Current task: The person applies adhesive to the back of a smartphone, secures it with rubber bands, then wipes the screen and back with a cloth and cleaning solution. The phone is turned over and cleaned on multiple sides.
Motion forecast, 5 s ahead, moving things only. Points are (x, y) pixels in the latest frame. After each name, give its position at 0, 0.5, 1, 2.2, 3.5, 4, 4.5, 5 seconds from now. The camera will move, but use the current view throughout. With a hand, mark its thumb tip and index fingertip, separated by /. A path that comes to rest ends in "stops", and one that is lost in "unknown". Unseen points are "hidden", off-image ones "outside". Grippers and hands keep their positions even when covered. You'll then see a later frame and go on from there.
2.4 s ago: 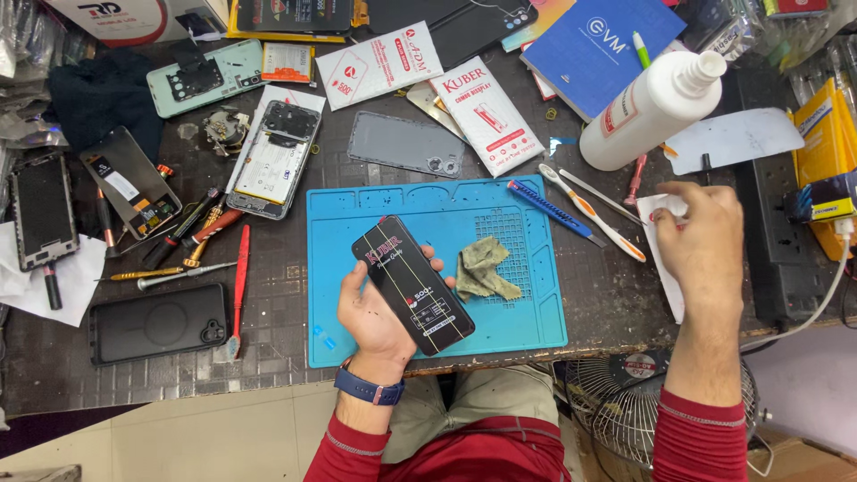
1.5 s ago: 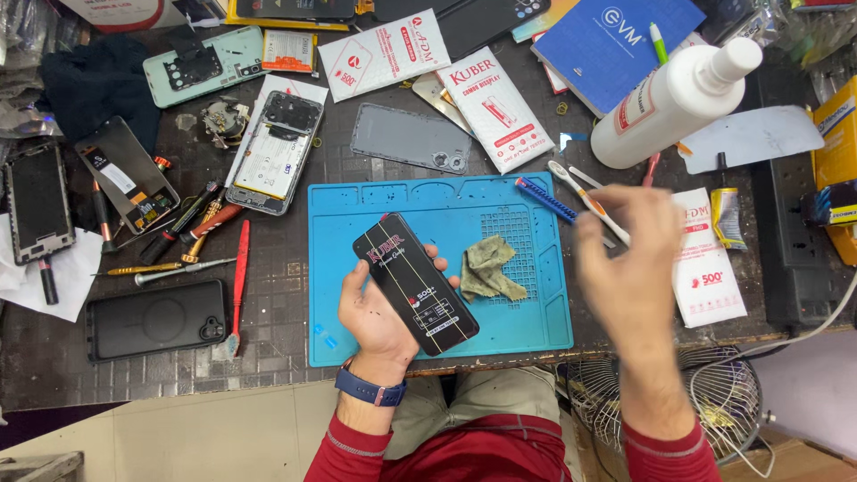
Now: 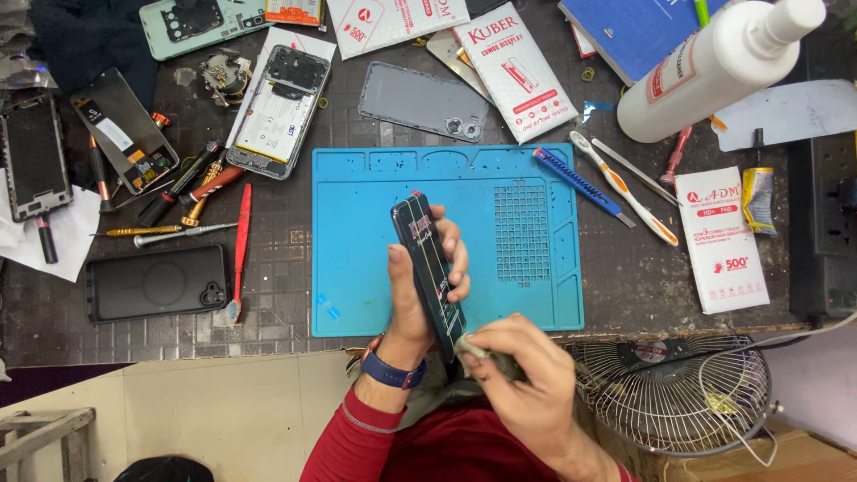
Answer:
black smartphone with Kuber screen film and rubber bands: (430, 274) (438, 263) (435, 258) (428, 260) (426, 266) (437, 268) (437, 275) (411, 268)
crumpled olive cloth: (479, 352) (457, 287) (452, 317) (428, 302) (444, 316) (465, 304) (432, 230) (473, 386)
left hand: (388, 248)/(441, 212) (416, 244)/(446, 215) (410, 231)/(445, 213) (401, 222)/(440, 210) (398, 218)/(435, 209) (417, 225)/(444, 213) (408, 226)/(442, 212) (357, 221)/(431, 200)
right hand: (471, 352)/(476, 339) (449, 285)/(454, 272) (448, 313)/(452, 302) (443, 295)/(429, 288) (458, 312)/(449, 298) (467, 298)/(469, 290) (436, 227)/(435, 218) (467, 377)/(473, 368)

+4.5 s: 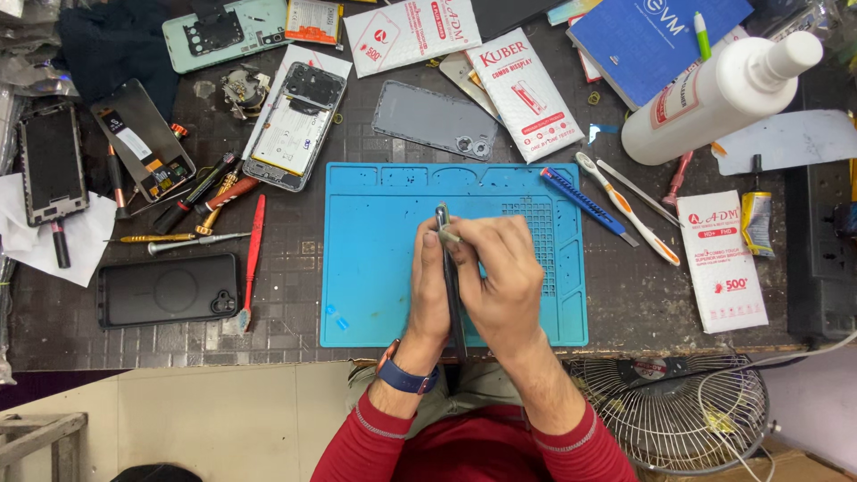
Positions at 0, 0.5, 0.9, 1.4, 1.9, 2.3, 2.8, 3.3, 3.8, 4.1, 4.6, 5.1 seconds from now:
black smartphone with Kuber screen film and rubber bands: (451, 284) (426, 277) (447, 275) (443, 281) (483, 290) (501, 285) (445, 264) (458, 279) stops
crumpled olive cloth: (451, 240) (485, 394) (510, 357) (511, 351) (525, 313) (503, 320) (514, 314) (511, 215) (507, 242) (507, 278) stops
left hand: (426, 235)/(457, 222) (375, 228)/(447, 210) (379, 237)/(446, 190) (378, 257)/(444, 203) (460, 344)/(511, 237) (476, 332)/(513, 230) (388, 245)/(469, 198) (404, 225)/(482, 216) (414, 221)/(488, 221) (414, 220)/(486, 221) (418, 213)/(489, 233) (414, 219)/(485, 225)
right hand: (455, 237)/(455, 228) (479, 386)/(485, 377) (508, 348)/(519, 341) (507, 342)/(517, 338) (527, 308)/(543, 301) (486, 325)/(513, 305) (514, 303)/(528, 296) (507, 221)/(512, 211) (509, 246)/(507, 232) (514, 281)/(503, 267) stops

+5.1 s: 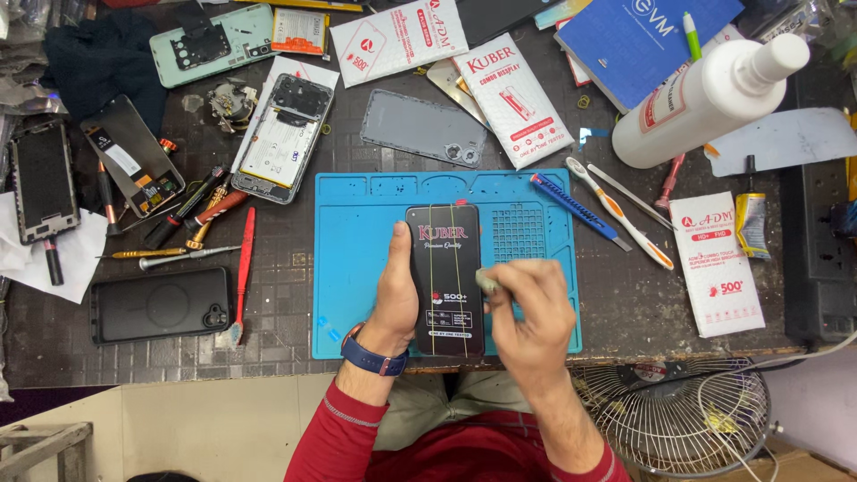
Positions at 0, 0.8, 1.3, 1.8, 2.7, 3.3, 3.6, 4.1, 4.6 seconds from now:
black smartphone with Kuber screen film and rubber bands: (446, 280) (443, 270) (433, 267) (434, 269) (433, 264) (436, 259) (435, 258) (444, 268) (452, 276)
crumpled olive cloth: (487, 284) (509, 336) (545, 327) (546, 329) (524, 316) (543, 324) (502, 332) (489, 284) (494, 258)
left hand: (397, 226)/(469, 230) (391, 218)/(460, 227) (380, 217)/(451, 210) (382, 218)/(449, 211) (378, 217)/(449, 211) (375, 219)/(445, 199) (371, 219)/(443, 198) (387, 223)/(459, 209) (399, 221)/(474, 219)
right hand: (496, 283)/(490, 273) (511, 331)/(511, 322) (576, 304)/(551, 298) (581, 308)/(568, 299) (552, 300)/(538, 294) (530, 336)/(529, 320) (500, 332)/(501, 323) (493, 293)/(493, 278) (493, 251)/(495, 241)

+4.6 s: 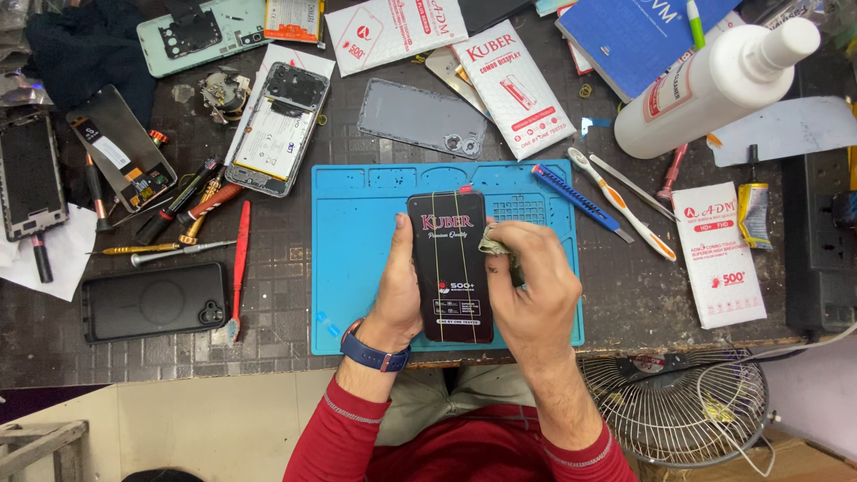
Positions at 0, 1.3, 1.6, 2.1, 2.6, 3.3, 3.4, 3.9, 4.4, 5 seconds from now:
crumpled olive cloth: (495, 249) (505, 255) (529, 254) (542, 271) (552, 331) (539, 280) (537, 280) (497, 277) (487, 253) (504, 266)
right hand: (494, 242)/(496, 232) (509, 289)/(510, 241) (532, 303)/(547, 237) (547, 276)/(548, 283) (577, 272)/(575, 296) (538, 287)/(534, 271) (541, 284)/(534, 270) (502, 290)/(502, 274) (491, 258)/(490, 246) (492, 255)/(494, 250)

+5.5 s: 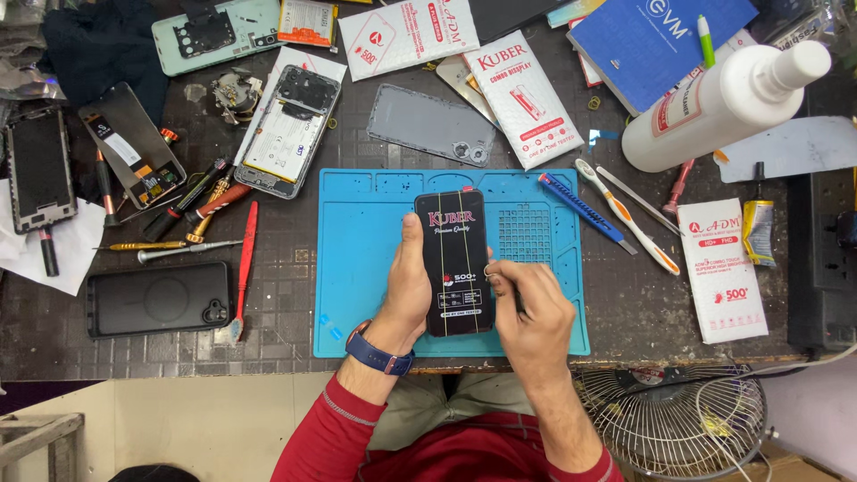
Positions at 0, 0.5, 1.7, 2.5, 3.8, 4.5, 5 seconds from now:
black smartphone with Kuber screen film and rubber bands: (455, 262) (448, 261) (449, 260) (442, 277) (446, 272) (444, 269) (441, 267)
crumpled olive cloth: (491, 273) (486, 262) (508, 294) (535, 290) (525, 278) stops
white bottle cap: (805, 63) (805, 63) (805, 63) (805, 63) (809, 65) (709, 201) hidden
left hand: (406, 213)/(472, 226) (396, 212)/(466, 223) (395, 215)/(464, 219) (397, 214)/(464, 228) (398, 213)/(481, 215) (392, 212)/(474, 212) (387, 212)/(470, 212)
right hand: (496, 276)/(495, 270) (490, 268)/(490, 261) (502, 284)/(502, 280) (545, 268)/(544, 262) (741, 104)/(844, 56) (689, 203)/(718, 159) (650, 142)/(736, 89)

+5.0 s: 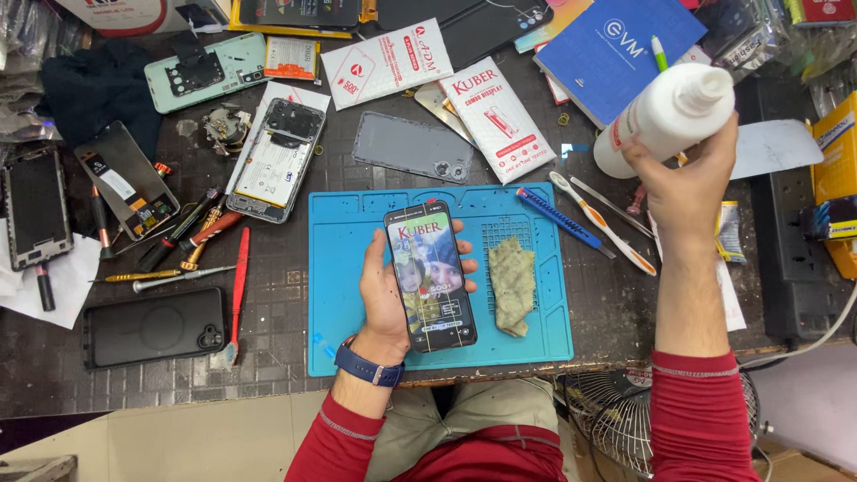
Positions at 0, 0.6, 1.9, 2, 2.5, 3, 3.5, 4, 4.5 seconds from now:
white plastic bottle with red label: (659, 120) (620, 209) (700, 125) (674, 128) (664, 128) stops
white bottle cap: hidden hidden (669, 185) (669, 185) (669, 185) (745, 156) (740, 79) stops
right hand: (616, 149)/(688, 97) (579, 235)/(572, 236) (666, 145)/(755, 99) (644, 145)/(729, 97) (663, 240)/(712, 189) (727, 175)/(743, 150) (730, 112)/(748, 89) (532, 262)/(540, 224) (537, 287)/(550, 282)

